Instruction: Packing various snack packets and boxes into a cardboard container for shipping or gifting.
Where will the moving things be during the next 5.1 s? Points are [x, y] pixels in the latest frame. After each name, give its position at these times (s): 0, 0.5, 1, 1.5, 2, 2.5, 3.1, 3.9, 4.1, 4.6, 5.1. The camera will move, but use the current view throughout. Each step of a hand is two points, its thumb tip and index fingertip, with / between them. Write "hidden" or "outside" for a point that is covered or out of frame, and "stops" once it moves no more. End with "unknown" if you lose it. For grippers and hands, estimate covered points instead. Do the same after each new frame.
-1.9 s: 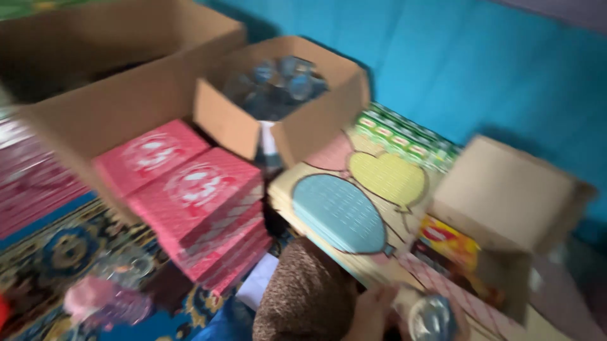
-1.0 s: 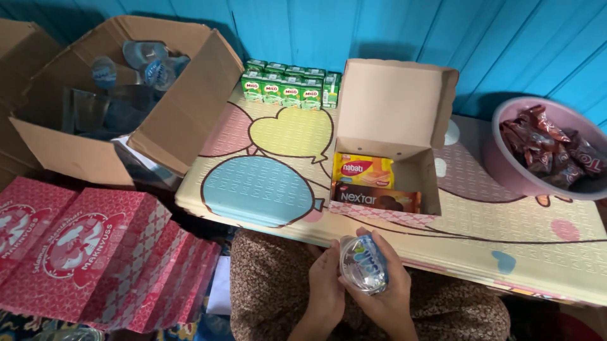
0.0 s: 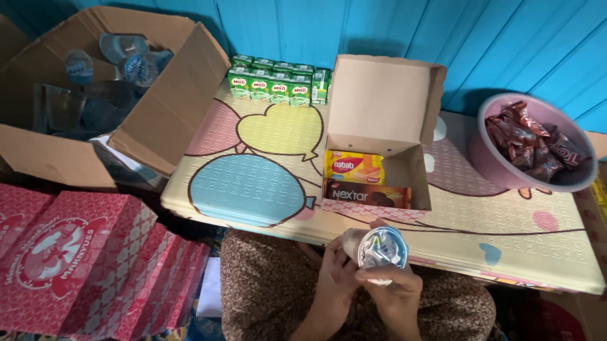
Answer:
clear water cup with blue lid: [377, 252] [361, 263] [351, 265] [351, 266] [351, 266] [351, 265] [352, 263] [350, 264] [351, 264] [373, 246] [378, 249]
left hand: [360, 273]/[350, 238] [339, 261]/[348, 241] [332, 249]/[350, 241] [328, 248]/[353, 244] [328, 246]/[355, 243] [330, 246]/[350, 240] [327, 246]/[347, 238] [326, 245]/[348, 238] [327, 245]/[348, 239] [344, 260]/[343, 238] [362, 289]/[351, 242]
right hand: [359, 283]/[361, 274] [350, 302]/[376, 240] [344, 307]/[370, 240] [342, 302]/[368, 242] [339, 300]/[366, 243] [341, 304]/[349, 272] [344, 302]/[340, 292] [341, 301]/[362, 248] [340, 301]/[363, 247] [392, 270]/[399, 240] [416, 258]/[393, 226]

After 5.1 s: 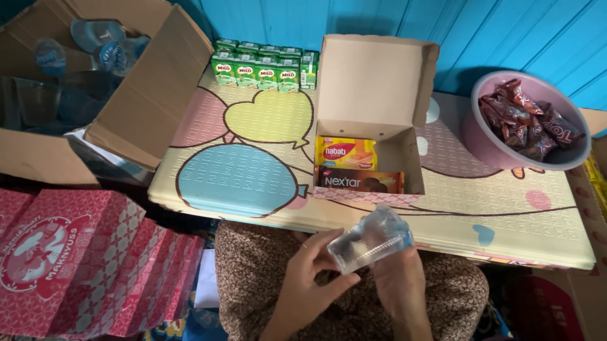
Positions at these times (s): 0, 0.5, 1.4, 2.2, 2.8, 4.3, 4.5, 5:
clear water cup with blue lid: [370, 240] [354, 251] [351, 252] [352, 254] [351, 253] [345, 254] [340, 255] [339, 257]
left hand: [355, 281]/[343, 234] [355, 277]/[338, 235] [354, 280]/[336, 236] [343, 272]/[349, 250] [327, 249]/[355, 260] [318, 245]/[354, 251] stops
right hand: [409, 247]/[385, 215] [385, 260]/[369, 231] [383, 260]/[369, 233] [375, 255]/[373, 224] [376, 253]/[370, 227] [351, 282]/[371, 235] [347, 286]/[366, 242] [345, 287]/[365, 245]

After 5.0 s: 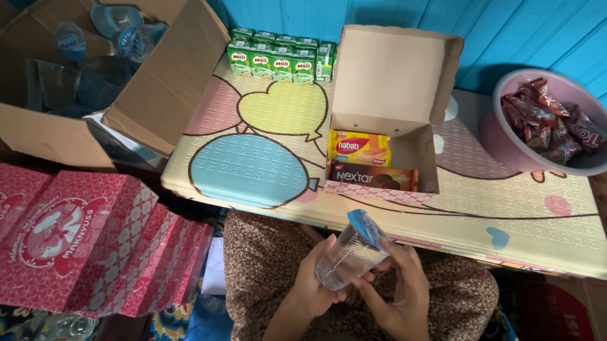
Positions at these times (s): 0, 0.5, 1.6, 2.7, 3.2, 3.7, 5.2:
clear water cup with blue lid: [352, 251] [357, 252] [363, 249] [367, 255] [367, 248] [366, 248] [346, 256]
left hand: [328, 237]/[364, 248] [331, 242]/[363, 255] [332, 263]/[348, 253] [339, 275]/[352, 256] [337, 274]/[351, 260] [335, 273]/[350, 254] [336, 261]/[335, 226]
right hand: [357, 282]/[379, 242] [364, 284]/[387, 244] [371, 270]/[394, 230] [365, 254]/[401, 236] [379, 265]/[400, 226] [377, 267]/[397, 229] [349, 289]/[368, 242]

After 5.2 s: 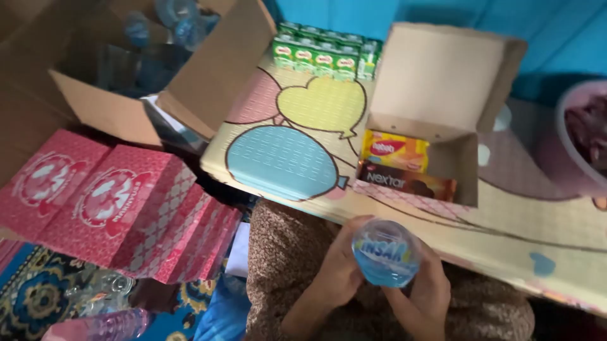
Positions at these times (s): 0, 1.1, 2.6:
clear water cup with blue lid: [383, 251] [387, 265] [453, 146]
left hand: [373, 253]/[375, 220] [364, 241]/[378, 233] [377, 233]/[382, 219]
right hand: [383, 283]/[407, 240] [392, 254]/[393, 257] [451, 159]/[480, 138]

